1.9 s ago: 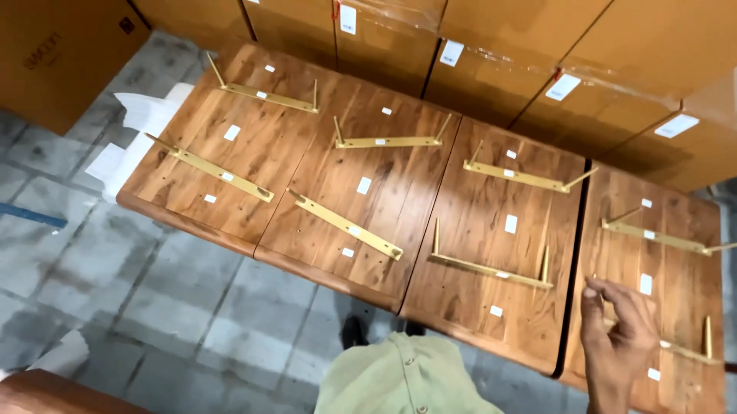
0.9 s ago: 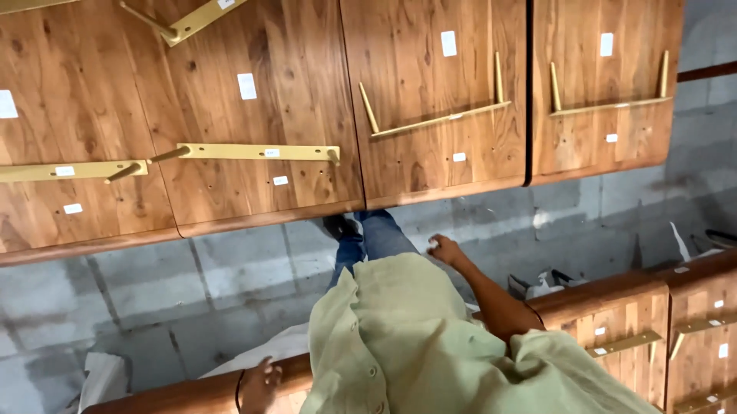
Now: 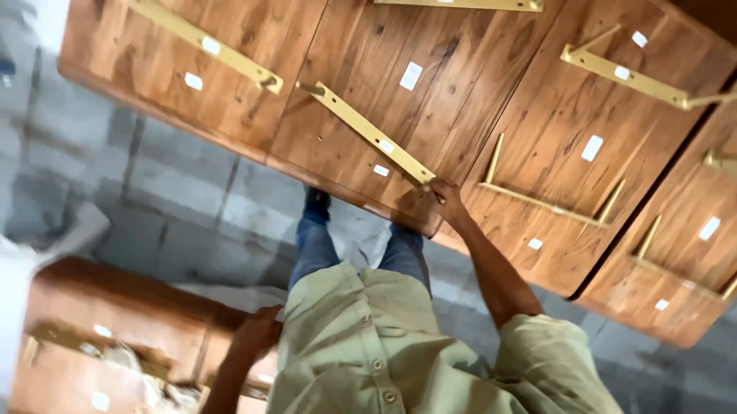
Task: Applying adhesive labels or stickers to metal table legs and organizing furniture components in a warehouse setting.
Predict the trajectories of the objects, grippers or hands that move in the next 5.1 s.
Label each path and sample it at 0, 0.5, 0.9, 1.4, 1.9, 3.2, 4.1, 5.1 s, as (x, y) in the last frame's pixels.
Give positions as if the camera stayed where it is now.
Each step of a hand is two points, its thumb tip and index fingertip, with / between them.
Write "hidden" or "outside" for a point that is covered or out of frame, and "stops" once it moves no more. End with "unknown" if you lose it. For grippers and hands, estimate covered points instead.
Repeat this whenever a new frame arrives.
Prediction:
gold metal leg bracket: (374, 136) (352, 171) (311, 315) (310, 271) (299, 272) (292, 281) (290, 286) (284, 281)
small white label sticker: (386, 146) (358, 163) (334, 299) (337, 261) (323, 268) (320, 276) (322, 278) (316, 269)
left hand: (284, 324)/(280, 306) (227, 257)/(227, 230) (298, 329)/(301, 278) (294, 297)/(282, 276) (291, 293)/(280, 270) (285, 299)/(270, 280) stops
right hand: (429, 189)/(427, 184) (350, 189)/(342, 186) (478, 317)/(451, 330) (319, 300)/(322, 284) (317, 288)/(314, 273) (315, 286)/(320, 278) (317, 284)/(320, 277) (310, 280)/(316, 275)

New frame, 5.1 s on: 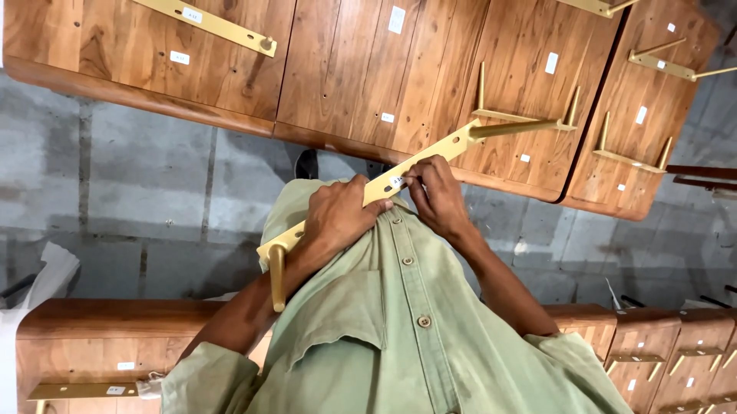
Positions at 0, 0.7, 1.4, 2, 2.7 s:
gold metal leg bracket: (385, 186) (381, 154) (379, 162) (376, 165) (369, 173)
small white label sticker: (396, 181) (393, 178) (382, 165) stops
left hand: (393, 204)/(362, 196) (371, 177)/(369, 208) (373, 185)/(368, 212) (374, 183)/(365, 213) (368, 186)/(357, 210)
right hand: (408, 180)/(412, 174) (399, 176)/(409, 171) (393, 160)/(396, 156) (387, 151)/(418, 126) (370, 169)/(425, 104)

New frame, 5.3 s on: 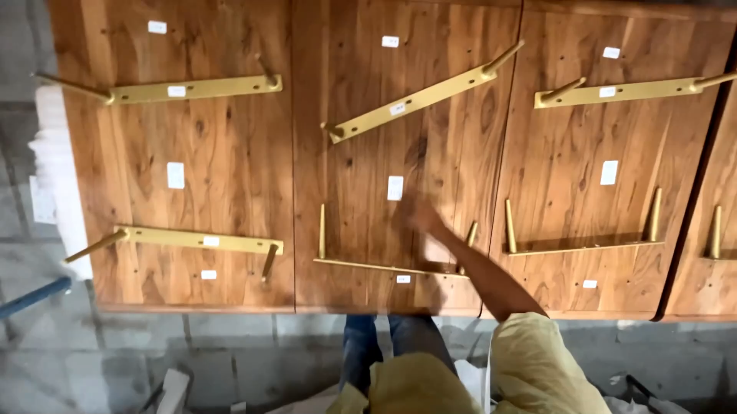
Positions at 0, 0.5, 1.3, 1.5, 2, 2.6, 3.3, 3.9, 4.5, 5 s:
gold metal leg bracket: (412, 103) (410, 102) (334, 307) (300, 410) (258, 413) outside outside outside outside outside
small white label sticker: (397, 109) (392, 107) (311, 310) outside outside outside outside outside outside outside
right hand: (390, 226)/(396, 219) (505, 57)/(502, 59) (439, 282)/(453, 302) (366, 410)/outside outside outside outside outside outside outside

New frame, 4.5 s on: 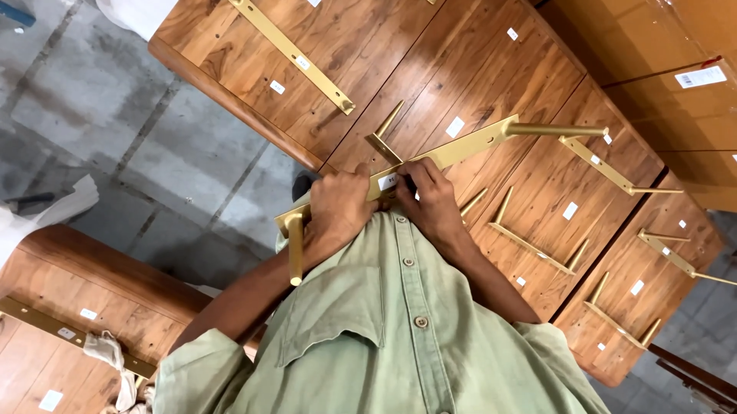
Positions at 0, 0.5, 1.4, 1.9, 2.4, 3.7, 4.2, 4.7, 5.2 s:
gold metal leg bracket: (401, 174) (399, 179) (403, 181) (404, 159) (393, 180) (395, 188) (391, 186) stops
small white label sticker: (387, 182) (388, 184) (422, 195) (418, 188) (409, 171) stops
left hand: (381, 207)/(359, 176) (374, 209)/(361, 180) (392, 215)/(368, 186) (388, 191)/(375, 216) (385, 210)/(370, 232) (386, 213)/(372, 238) (384, 214)/(367, 236) (383, 215)/(363, 234) (381, 211)/(360, 231)
right hand: (399, 181)/(401, 168) (400, 183)/(406, 176) (427, 202)/(431, 202) (432, 184)/(438, 176) (415, 173)/(420, 164) (434, 172)/(422, 165) (407, 168)/(427, 150) (425, 164)/(413, 153) (393, 194)/(408, 159)

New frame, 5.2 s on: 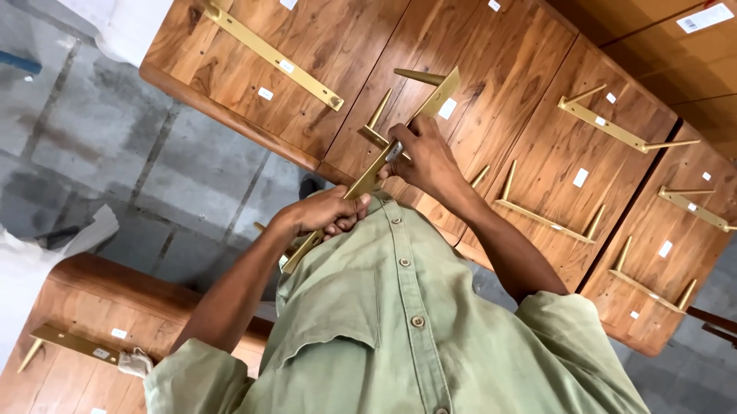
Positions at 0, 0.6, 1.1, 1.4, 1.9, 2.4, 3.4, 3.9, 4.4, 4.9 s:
gold metal leg bracket: (377, 169) (375, 149) (380, 149) (384, 147) (385, 143) (443, 146) (478, 73) (477, 73) (488, 58) (488, 58)
small white label sticker: (394, 151) (386, 137) (390, 142) (394, 145) (391, 145) hidden hidden hidden (496, 65) (496, 65)
left hand: (372, 193)/(355, 216) (359, 182)/(353, 210) (363, 183)/(353, 209) (363, 182)/(356, 206) (367, 181)/(354, 202) (389, 184)/(380, 176) (271, 228)/(267, 210) unknown
right hand: (383, 176)/(393, 139) (408, 146)/(406, 134) (397, 150)/(395, 154) (396, 162)/(391, 158) (432, 164)/(425, 154) (436, 166)/(421, 160) (484, 72)/(482, 73) (488, 73)/(482, 72) (451, 96)/(451, 95) (339, 198)/(346, 194)

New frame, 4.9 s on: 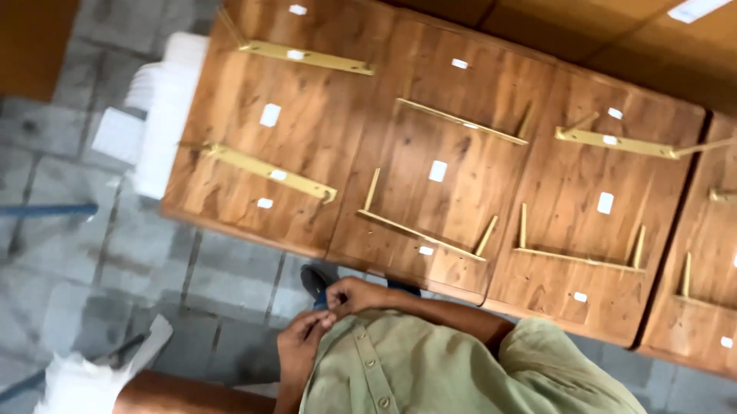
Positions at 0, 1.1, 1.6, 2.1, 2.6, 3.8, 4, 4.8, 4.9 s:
left hand: (326, 319)/(326, 314) (143, 389)/(134, 380) (131, 360)/(126, 351) (120, 388)/(108, 378) (109, 389)/(94, 402) outside/(33, 405) (54, 407)/(39, 400) outside outside
right hand: (329, 322)/(337, 313) (191, 360)/(181, 363) (166, 337)/(173, 325) (165, 331)/(171, 317) (160, 329)/(166, 320) (95, 364)/(93, 357) (98, 357)/(112, 344) (93, 374)/(96, 363) (92, 378)/(94, 368)

